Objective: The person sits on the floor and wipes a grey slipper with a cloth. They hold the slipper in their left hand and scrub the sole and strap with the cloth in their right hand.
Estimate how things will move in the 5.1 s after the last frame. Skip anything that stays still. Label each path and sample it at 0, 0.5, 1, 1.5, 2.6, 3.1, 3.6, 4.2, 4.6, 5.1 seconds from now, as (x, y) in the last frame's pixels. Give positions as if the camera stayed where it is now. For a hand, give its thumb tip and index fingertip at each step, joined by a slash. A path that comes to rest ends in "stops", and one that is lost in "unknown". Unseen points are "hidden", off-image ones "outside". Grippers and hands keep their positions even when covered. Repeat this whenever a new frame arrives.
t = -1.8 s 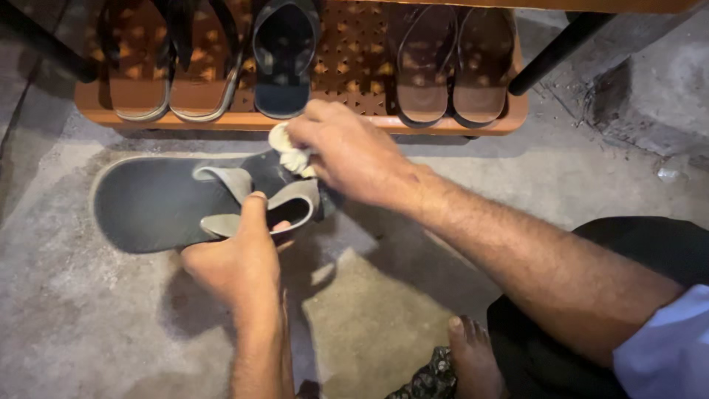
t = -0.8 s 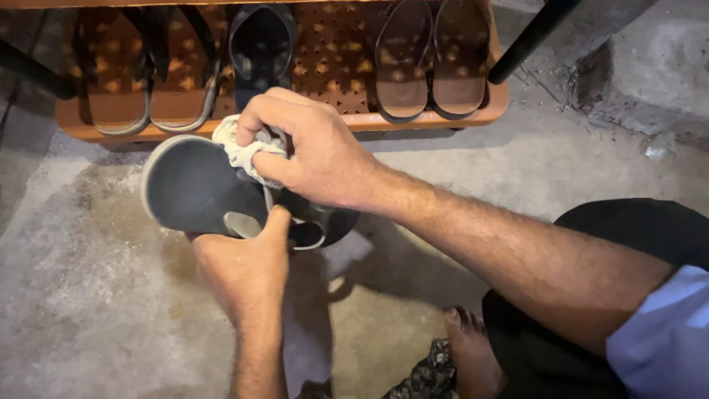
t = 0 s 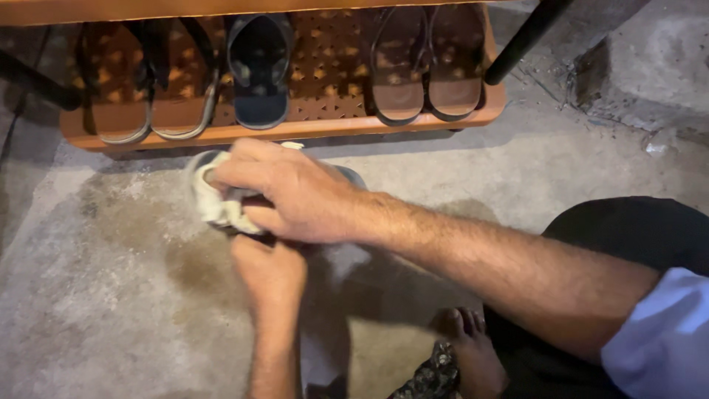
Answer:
grey flip-flop slipper: (264, 205) (254, 204) (214, 219) (229, 205) (257, 206) (232, 222) (240, 205) (232, 210) (249, 210) (227, 212)
pale yellow cloth: (219, 199) (218, 204) (256, 183) (286, 173) (236, 163) (256, 204) (288, 168) (261, 196) (259, 220) (301, 166)
left hand: (288, 212)/(281, 211) (288, 214)/(267, 206) (249, 216)/(251, 220) (264, 213)/(265, 217) (261, 226)/(227, 211) (227, 209)/(223, 214) (231, 213)/(219, 213) (229, 194)/(215, 203) (242, 203)/(229, 208) (210, 206)/(192, 212)
right hand: (243, 209)/(222, 188) (243, 208)/(225, 187) (256, 172)/(254, 152) (272, 188)/(284, 165) (261, 201)/(224, 174) (284, 209)/(246, 197) (311, 184)/(278, 135) (267, 199)/(259, 180) (266, 225)/(240, 201) (313, 166)/(303, 155)

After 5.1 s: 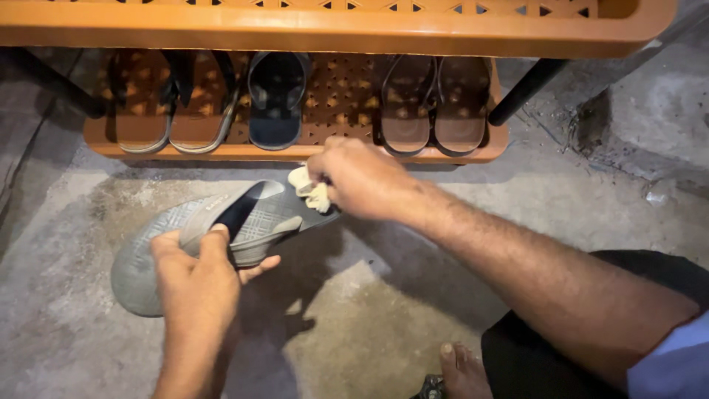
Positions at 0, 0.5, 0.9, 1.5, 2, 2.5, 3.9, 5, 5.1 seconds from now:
grey flip-flop slipper: (235, 227) (253, 238) (249, 235) (270, 238) (310, 270) (292, 254) (296, 251) (245, 231) (245, 229)
pale yellow cloth: (310, 188) (285, 228) (294, 201) (287, 193) (235, 208) (254, 217) (247, 207) (291, 220) (288, 220)
left hand: (220, 221)/(201, 225) (252, 237)/(236, 231) (247, 238)/(227, 232) (270, 253)/(260, 236) (298, 261)/(295, 237) (291, 256)/(293, 230) (291, 256)/(293, 236) (248, 234)/(233, 219) (248, 233)/(233, 219)
right hand: (322, 189)/(313, 178) (297, 229)/(290, 214) (305, 214)/(300, 202) (305, 200)/(295, 185) (268, 220)/(254, 211) (283, 221)/(275, 215) (273, 215)/(262, 206) (311, 202)/(309, 189) (308, 201)/(300, 189)

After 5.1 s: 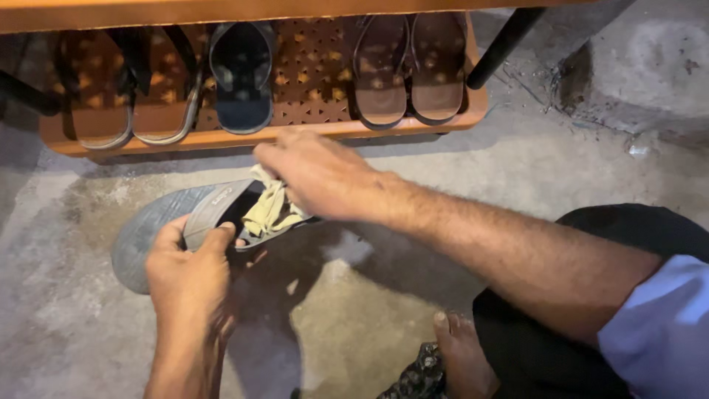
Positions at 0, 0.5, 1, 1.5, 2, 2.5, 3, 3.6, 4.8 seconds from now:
grey flip-flop slipper: (227, 219) (217, 233) (193, 222) (198, 223) (194, 221) (201, 224) (195, 218) (164, 212) (237, 270)
pale yellow cloth: (270, 206) (254, 231) (280, 190) (281, 183) (283, 182) (271, 197) (291, 169) (303, 145) (185, 154)
left hand: (229, 223)/(214, 210) (226, 216)/(218, 212) (167, 214)/(173, 210) (169, 217)/(178, 211) (170, 216)/(171, 214) (175, 216)/(186, 216) (143, 214)/(165, 218) (166, 205)/(172, 237) (281, 243)/(271, 244)
right hand: (289, 186)/(279, 174) (256, 230)/(237, 216) (298, 192)/(270, 187) (284, 182)/(268, 172) (293, 182)/(275, 173) (269, 200)/(268, 185) (292, 172)/(296, 162) (305, 143)/(297, 129) (196, 259)/(161, 243)

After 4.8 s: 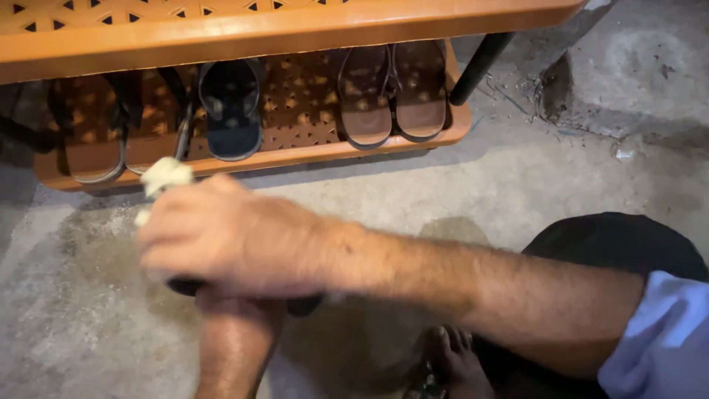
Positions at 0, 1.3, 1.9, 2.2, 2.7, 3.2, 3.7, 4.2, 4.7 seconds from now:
grey flip-flop slipper: (227, 290) (217, 212) (229, 248) (217, 268) (221, 259) (198, 252) (232, 258) (217, 293) (218, 269)
pale yellow cloth: (164, 181) (247, 165) (205, 225) (191, 240) (225, 181) (228, 211) (250, 210) (192, 280) (247, 196)
left hand: (271, 260)/(260, 262) (173, 274)/(150, 286) (265, 259)/(226, 257) (268, 259)/(249, 250) (252, 250)/(265, 253) (244, 231)/(247, 218) (269, 230)/(264, 225) (229, 264)/(233, 236) (237, 245)/(239, 232)
right hand: (180, 284)/(143, 270) (243, 171)/(234, 154) (218, 231)/(204, 216) (195, 244)/(184, 230) (224, 194)/(208, 175) (242, 209)/(215, 195) (268, 208)/(241, 192) (212, 269)/(176, 275) (261, 185)/(232, 183)

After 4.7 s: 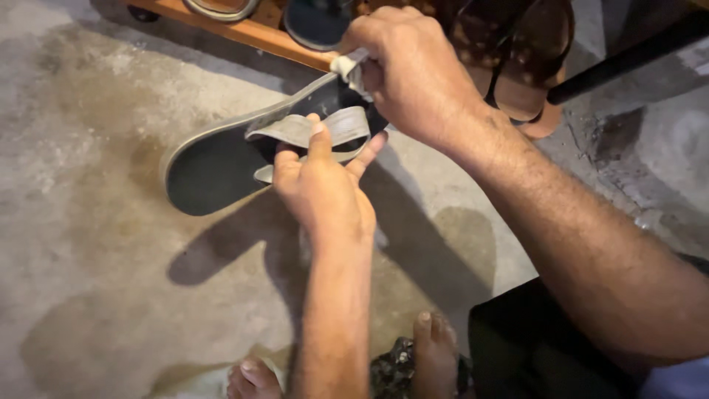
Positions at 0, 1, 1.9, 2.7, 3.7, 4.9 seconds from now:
grey flip-flop slipper: (277, 139) (227, 103) (225, 62) (209, 62) (232, 98) (255, 108)
pale yellow cloth: (352, 73) (358, 63) (394, 50) (372, 49) (298, 17) (301, 54)
left hand: (315, 121)/(313, 111) (270, 110)/(273, 93) (258, 70)/(260, 52) (287, 85)/(280, 68) (310, 117)/(299, 106) (326, 132)/(324, 139)
right hand: (372, 69)/(347, 49) (367, 70)/(351, 28) (394, 49)/(391, 8) (383, 62)/(373, 24) (330, 61)/(308, 13) (333, 77)/(315, 46)

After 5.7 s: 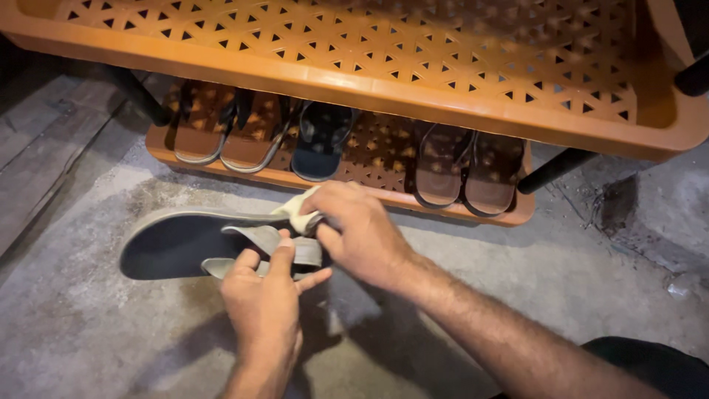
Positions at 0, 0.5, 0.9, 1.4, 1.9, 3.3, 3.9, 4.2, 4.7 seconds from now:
grey flip-flop slipper: (233, 244) (220, 240) (205, 244) (232, 244) (255, 244) (274, 237) (331, 263) (340, 304) (293, 259)
pale yellow cloth: (300, 209) (347, 227) (335, 227) (287, 221) (306, 229) (336, 216) (321, 209) (296, 219) (326, 211)
left hand: (285, 244)/(290, 237) (248, 231)/(249, 223) (251, 232)/(249, 224) (295, 241)/(294, 241) (303, 246)/(310, 235) (267, 240)/(285, 242) (337, 272)/(324, 256) (341, 280)/(343, 274) (306, 253)/(313, 239)
right hand: (318, 224)/(309, 209) (340, 228)/(340, 212) (333, 229)/(337, 213) (318, 245)/(293, 218) (327, 241)/(307, 225) (337, 244)/(322, 211) (338, 259)/(320, 252) (321, 272)/(295, 257) (342, 208)/(325, 166)

